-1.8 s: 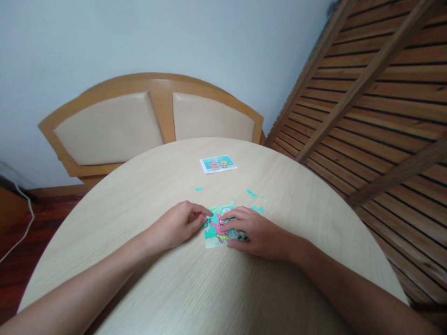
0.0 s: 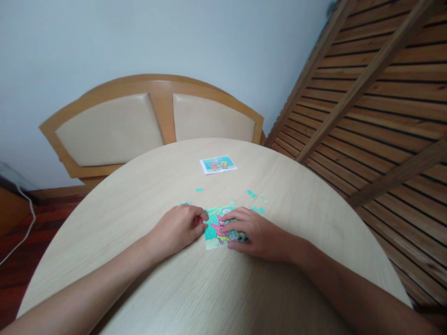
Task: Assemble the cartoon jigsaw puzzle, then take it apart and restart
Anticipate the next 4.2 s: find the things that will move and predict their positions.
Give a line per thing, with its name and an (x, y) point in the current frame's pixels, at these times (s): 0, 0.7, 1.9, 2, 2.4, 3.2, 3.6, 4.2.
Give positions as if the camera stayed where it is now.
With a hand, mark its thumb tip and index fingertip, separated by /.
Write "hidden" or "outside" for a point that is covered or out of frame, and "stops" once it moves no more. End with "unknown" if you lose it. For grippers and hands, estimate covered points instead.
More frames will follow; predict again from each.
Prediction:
teal puzzle piece: (188, 204) (188, 204) (194, 210) (196, 210) (199, 212) (207, 217) (207, 218) hidden
left hand: (204, 225)/(206, 225) (177, 204)/(178, 205) (192, 206)/(193, 212) (194, 206)/(194, 211) (200, 209)/(201, 214) (205, 215)/(205, 220) (206, 216)/(205, 221) (205, 214)/(208, 206)

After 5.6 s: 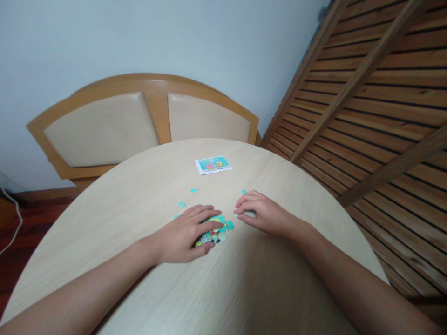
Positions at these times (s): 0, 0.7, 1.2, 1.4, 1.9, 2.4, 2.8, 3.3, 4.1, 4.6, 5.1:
pale green puzzle piece: (235, 217) (239, 219) (240, 223) (238, 228) (233, 233) (232, 233) hidden hidden hidden hidden hidden
pale green puzzle piece: (258, 199) (258, 199) (258, 199) (258, 199) (258, 199) (258, 199) (258, 199) (258, 199) (229, 227) (227, 231) hidden
left hand: (210, 245)/(225, 228) (211, 247)/(226, 228) (210, 247)/(225, 227) (210, 246)/(225, 227) (210, 247)/(225, 228) (210, 247)/(228, 229) (211, 244)/(226, 229) (210, 234)/(226, 229) (212, 239)/(225, 235) stops
right hand: (237, 216)/(235, 217) (242, 221)/(239, 215) (242, 227)/(239, 224) (239, 231)/(235, 229) (234, 238)/(233, 234) (234, 237)/(235, 237) (258, 194)/(252, 195) (258, 199)/(257, 198) (227, 228)/(230, 229) (225, 234)/(229, 234) (238, 213)/(237, 217)

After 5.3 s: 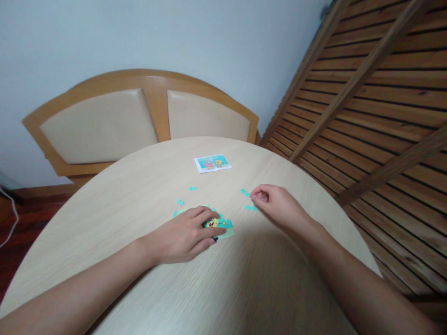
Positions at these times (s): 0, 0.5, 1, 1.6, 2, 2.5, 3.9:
partly assembled cartoon jigsaw puzzle: (206, 226) (209, 241) (210, 240) (209, 239) (219, 239) stops
teal puzzle piece: (248, 207) (248, 207) (244, 210) (239, 214) (240, 215) (239, 216) (235, 218)
left hand: (215, 241)/(227, 234) (222, 272)/(234, 249) (223, 269)/(231, 251) (211, 252)/(221, 250) (215, 262)/(230, 251) (217, 266)/(236, 250) (215, 269)/(235, 250)
right hand: (254, 197)/(251, 199) (251, 208)/(251, 208) (246, 210)/(240, 210) (242, 215)/(240, 214) (243, 218)/(239, 214) (243, 219)/(238, 215) (236, 215)/(234, 216)

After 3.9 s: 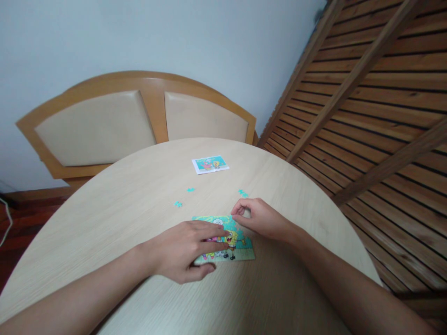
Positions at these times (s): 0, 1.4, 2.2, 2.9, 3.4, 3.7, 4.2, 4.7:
partly assembled cartoon jigsaw puzzle: (221, 239) (221, 239) (221, 239) (212, 239) (208, 235) stops
teal puzzle piece: (191, 190) (191, 190) (199, 201) (201, 203) (218, 218) (231, 213) (233, 220) (233, 221)
left hand: (213, 271)/(233, 251) (200, 214)/(199, 212) (197, 205)/(196, 206) (197, 203)/(198, 204) (215, 220)/(215, 222) (220, 242)/(227, 230) (217, 262)/(230, 242) (217, 264)/(231, 243)
right hand: (234, 216)/(232, 217) (242, 203)/(236, 198) (240, 205)/(233, 200) (224, 251)/(211, 229) (221, 217)/(219, 217) (233, 210)/(230, 210) (234, 214)/(227, 214) (232, 216)/(228, 219)

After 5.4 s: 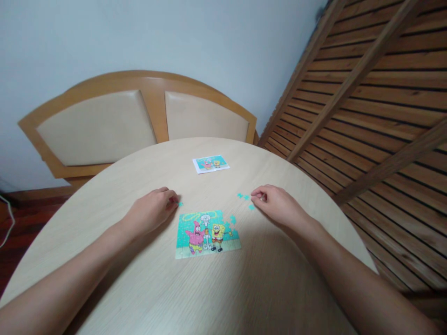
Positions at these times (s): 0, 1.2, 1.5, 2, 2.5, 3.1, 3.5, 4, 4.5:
teal puzzle piece: (180, 203) (191, 201) stops
teal puzzle piece: (251, 207) (251, 206) (251, 205) (243, 209) (239, 209) (231, 210) stops
left hand: (176, 203)/(176, 205) (187, 200)/(190, 202) (195, 204)/(197, 201) (211, 240)/(222, 228) (213, 240)/(223, 228) (213, 239)/(223, 227) (227, 265)/(240, 235) stops
right hand: (254, 197)/(252, 198) (248, 201)/(246, 197) (249, 207)/(251, 203) (248, 209)/(236, 208) (241, 210)/(238, 208) (233, 208)/(228, 208) (233, 209)/(230, 208) (232, 208)/(229, 210) (240, 205)/(234, 207)

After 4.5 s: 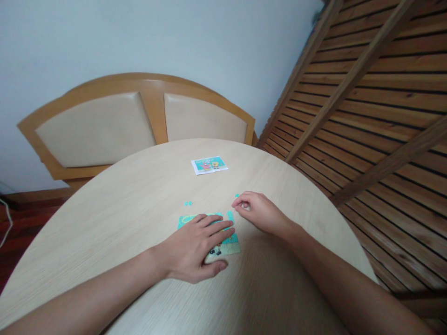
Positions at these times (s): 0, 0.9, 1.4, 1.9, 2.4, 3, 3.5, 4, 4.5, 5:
teal puzzle piece: hidden (238, 200) (226, 212) hidden hidden hidden hidden hidden hidden hidden
teal puzzle piece: (237, 195) (237, 195) (237, 195) (237, 195) (239, 199) (239, 202) (238, 202) (225, 212) stops
left hand: (225, 266)/(237, 234) (223, 259)/(235, 233) (222, 241)/(227, 236) (207, 218)/(211, 214) (187, 205)/(189, 204) (216, 247)/(223, 239) (215, 256)/(226, 236) stops
right hand: (238, 206)/(232, 208) (239, 203)/(234, 198) (228, 211)/(226, 210) (248, 200)/(242, 200) (237, 200)/(234, 196) (239, 203)/(238, 201) (238, 203)/(235, 202) (226, 209)/(222, 209) stops

